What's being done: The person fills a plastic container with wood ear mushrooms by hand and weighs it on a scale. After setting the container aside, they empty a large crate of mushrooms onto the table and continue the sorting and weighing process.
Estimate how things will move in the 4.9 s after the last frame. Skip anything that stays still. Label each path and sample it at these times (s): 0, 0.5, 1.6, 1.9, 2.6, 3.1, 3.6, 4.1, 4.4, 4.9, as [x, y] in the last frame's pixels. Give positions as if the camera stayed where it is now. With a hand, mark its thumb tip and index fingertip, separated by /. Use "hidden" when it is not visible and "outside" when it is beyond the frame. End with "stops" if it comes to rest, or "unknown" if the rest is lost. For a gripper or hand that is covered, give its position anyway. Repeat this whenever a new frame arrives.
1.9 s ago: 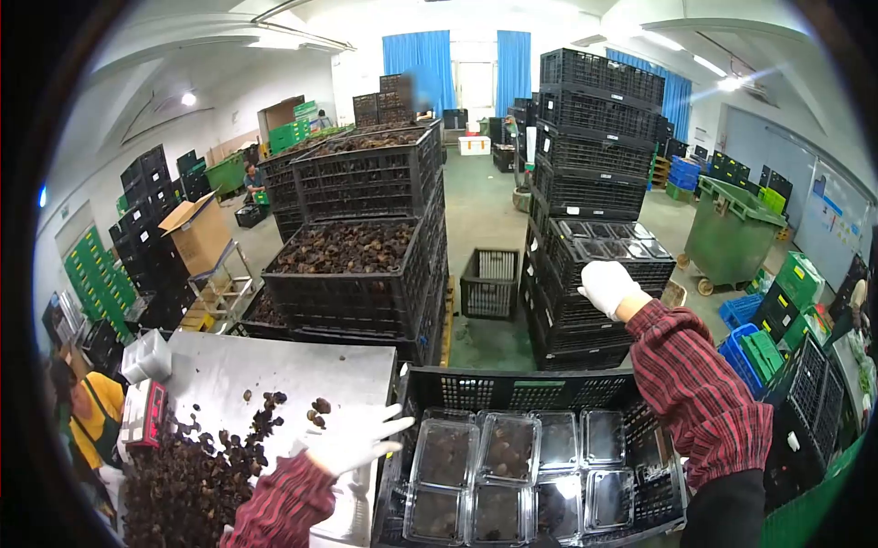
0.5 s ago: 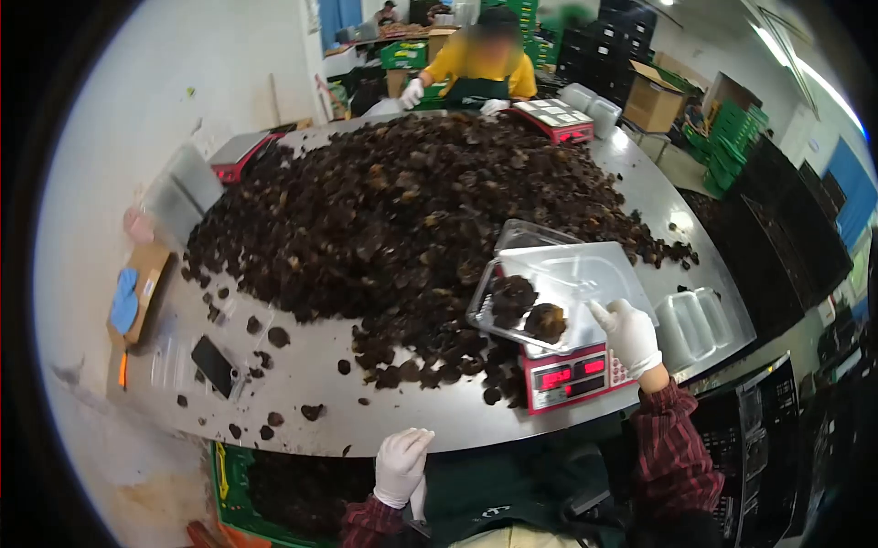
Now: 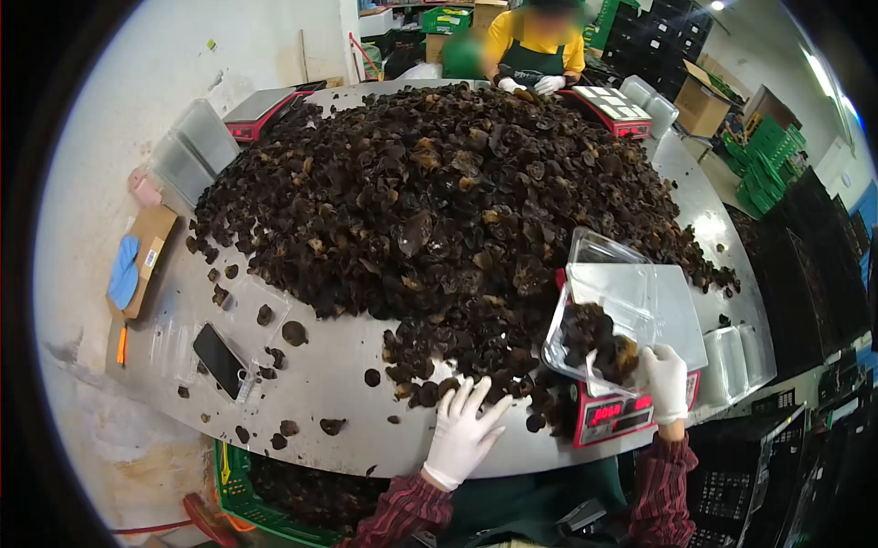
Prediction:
clear plastic clamshell container: [601, 315] [651, 320] [654, 318] [654, 318] [654, 318] [654, 318] [654, 318] [654, 318] [654, 318] [643, 322]
handful of wood ear mushrooms: hidden hidden hidden hidden hidden hidden hidden [486, 396] [504, 371] [551, 345]
left hand: [500, 428]/[508, 399] [497, 396]/[503, 369] [465, 323]/[466, 294] [449, 285]/[451, 271] [422, 361]/[418, 330] [483, 353]/[488, 345] [299, 457]/[287, 432] [449, 339]/[459, 326] [509, 405]/[518, 372] [526, 346]/[541, 329]
right hand: [646, 350]/[640, 357] [689, 355]/[684, 357] [503, 453]/[516, 457] [505, 450]/[518, 454] [506, 449]/[518, 451] [506, 448]/[520, 453] [505, 447]/[515, 451] [513, 452]/[523, 455] [608, 445]/[611, 445] [681, 365]/[673, 358]

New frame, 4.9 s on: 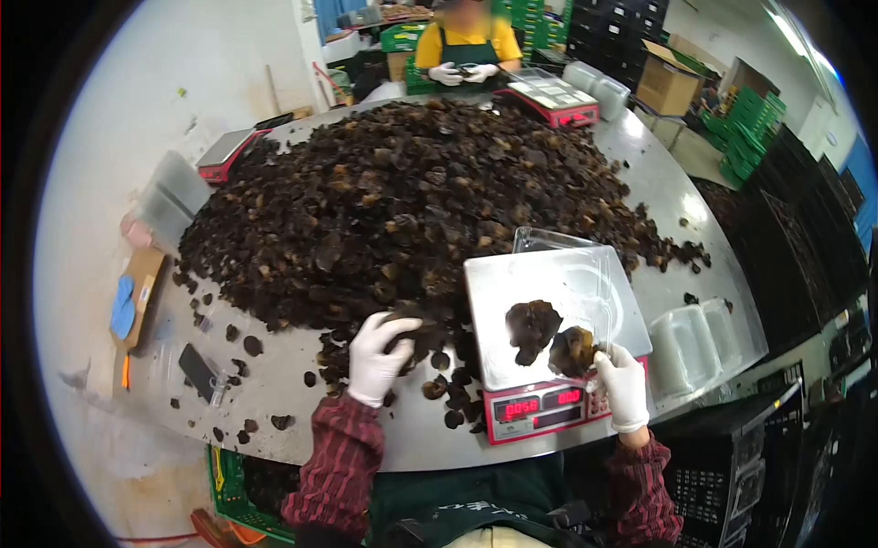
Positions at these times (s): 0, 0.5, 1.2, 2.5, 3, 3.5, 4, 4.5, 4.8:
clear plastic clamshell container: [560, 310] [540, 301] [536, 310] [540, 309] [547, 316] [535, 343] [755, 422] [739, 533] hidden
handful of wood ear mushrooms: [416, 337] [536, 336] [542, 338] [542, 338] [566, 337] [602, 350] [829, 448] hidden hidden
left hand: [404, 340]/[413, 323] [545, 375]/[578, 342] [407, 325]/[409, 313] [503, 349]/[508, 316] [479, 266]/[490, 243] [493, 385]/[481, 347] [562, 425]/[555, 378] [532, 434]/[533, 419] [489, 406]/[497, 394]
right hand: [599, 353]/[594, 346] [590, 349]/[585, 341] [555, 382]/[563, 342] [593, 355]/[606, 367] [630, 348]/[595, 383] [597, 370]/[587, 379] [785, 453]/[782, 454] [730, 546]/outside [784, 472]/[778, 475]

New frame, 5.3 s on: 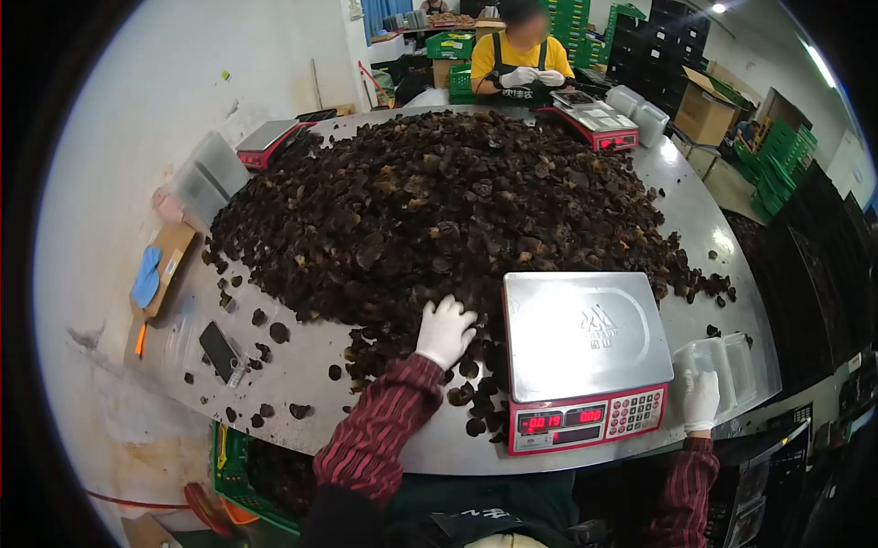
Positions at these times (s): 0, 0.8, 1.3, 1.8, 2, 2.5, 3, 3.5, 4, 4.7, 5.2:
clear plastic clamshell container: hidden hidden hidden [719, 373] [717, 346] [607, 336] [594, 340] [598, 342] [604, 337] [576, 334] [572, 331]
handful of wood ear mushrooms: hidden hidden hidden hidden hidden hidden [418, 356] [418, 356] [441, 315] [558, 358] [564, 357]
left hand: [473, 335]/[474, 318] [443, 326]/[443, 311] [278, 453]/[272, 430] [466, 352]/[459, 325] [470, 395]/[469, 370] [438, 239]/[438, 227] [277, 447]/[267, 420] [465, 389]/[467, 355] [456, 319]/[455, 304] [421, 355]/[411, 323] [390, 351]/[387, 347]
right hand: [690, 376]/[698, 379] [693, 379]/[696, 388] [696, 389]/[701, 393] [706, 393]/[715, 401] [697, 390]/[706, 406] [633, 392]/[652, 379] [651, 371]/[655, 372] [628, 384]/[640, 380] [632, 376]/[633, 376] [633, 368]/[629, 369] [617, 377]/[619, 375]

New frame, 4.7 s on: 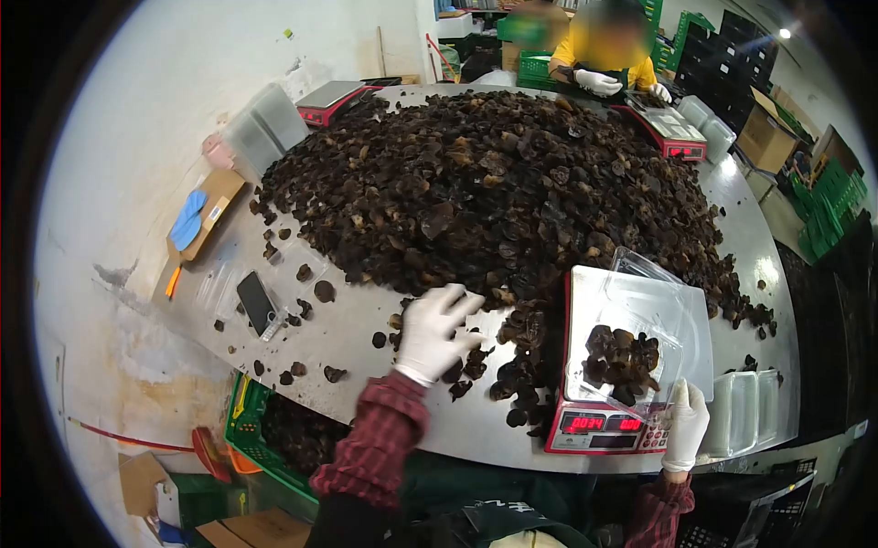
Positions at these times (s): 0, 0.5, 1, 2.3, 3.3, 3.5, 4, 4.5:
handful of wood ear mushrooms: [620, 362] [626, 362] [641, 375] [654, 372] stops
left hand: [481, 337]/[476, 302] [443, 326]/[440, 322] [638, 387]/[636, 370] [658, 368]/[674, 352] [530, 337]/[538, 324] [626, 361]/[647, 346] [508, 334]/[520, 321] [326, 374]/[334, 364]
right hand: [682, 383]/[677, 384] [666, 390]/[667, 388] [664, 383]/[662, 380] [687, 392]/[686, 387] [689, 390]/[692, 380] [670, 373]/[682, 355] [705, 389]/[705, 381] [706, 407]/[705, 399]

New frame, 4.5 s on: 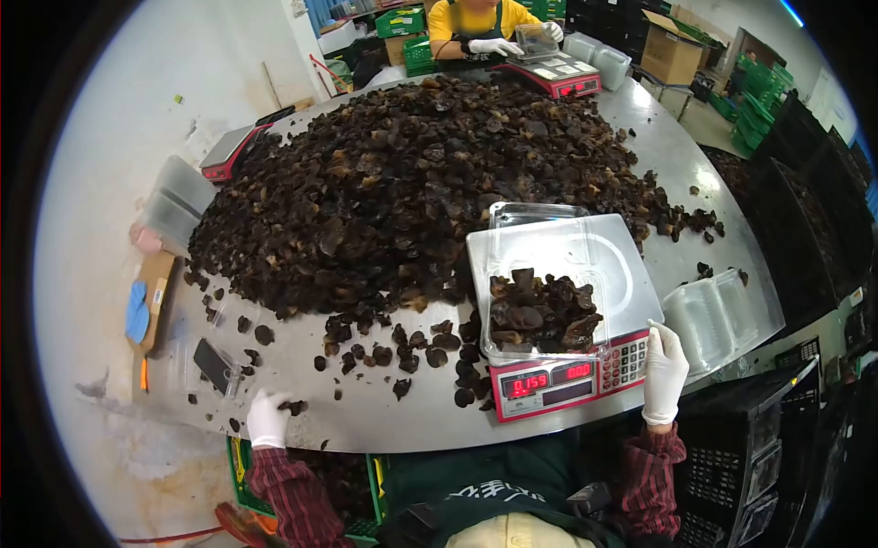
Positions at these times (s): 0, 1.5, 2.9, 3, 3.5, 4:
clear plastic clamshell container: [543, 284] [538, 283] [774, 412] [807, 453] [745, 541] hidden
handful of wood ear mushrooms: [543, 315] [543, 315] [830, 442] [832, 466] hidden hidden
left hand: [284, 410]/[287, 398] [488, 242]/[492, 229] [504, 394]/[526, 381] [498, 380]/[506, 351] [479, 396]/[488, 367] [474, 374]/[484, 362]
right hand: [655, 331]/[652, 323] [627, 341]/[628, 334] [805, 459]/[794, 461] [810, 496]/[801, 498] [744, 545]/outside [756, 384]/[754, 398]

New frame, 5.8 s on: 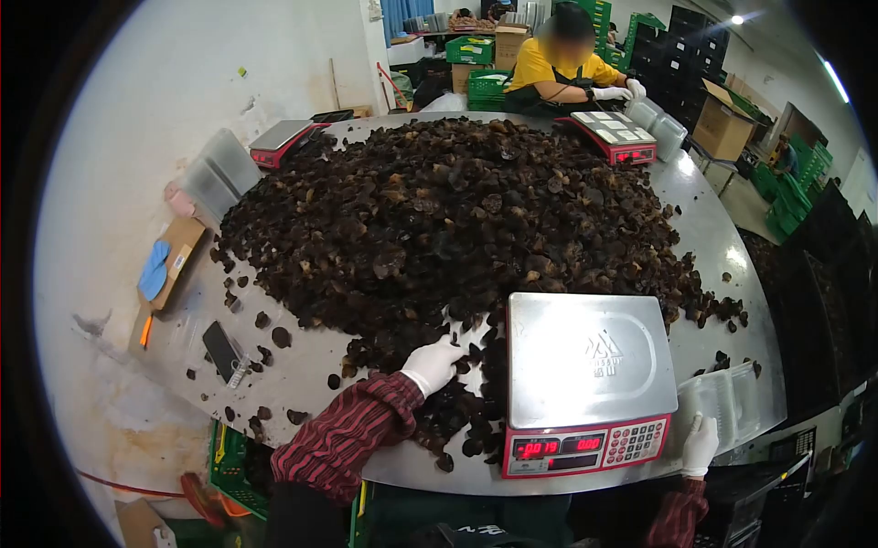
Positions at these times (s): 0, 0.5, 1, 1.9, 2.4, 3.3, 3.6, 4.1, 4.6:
clear plastic clamshell container: hidden hidden hidden [722, 387] [613, 375] [618, 378] [615, 377] [596, 376] [576, 363]
handful of wood ear mushrooms: hidden hidden hidden hidden hidden [422, 399] [427, 389] [493, 369] [569, 397]
left hand: [452, 370]/[459, 360] [289, 433]/[293, 424] [319, 372]/[321, 346] [345, 282]/[345, 273] [396, 310]/[390, 296] [429, 441]/[441, 423] [452, 415]/[456, 387] [496, 386]/[509, 356] [517, 397]/[526, 358]
right hand: [699, 414]/[699, 425] [700, 415]/[699, 426] [699, 423]/[703, 430] [698, 422]/[701, 431] [633, 435]/[648, 424] [653, 422]/[657, 423] [647, 422]/[642, 426] [638, 418]/[635, 415] [632, 406]/[624, 408]

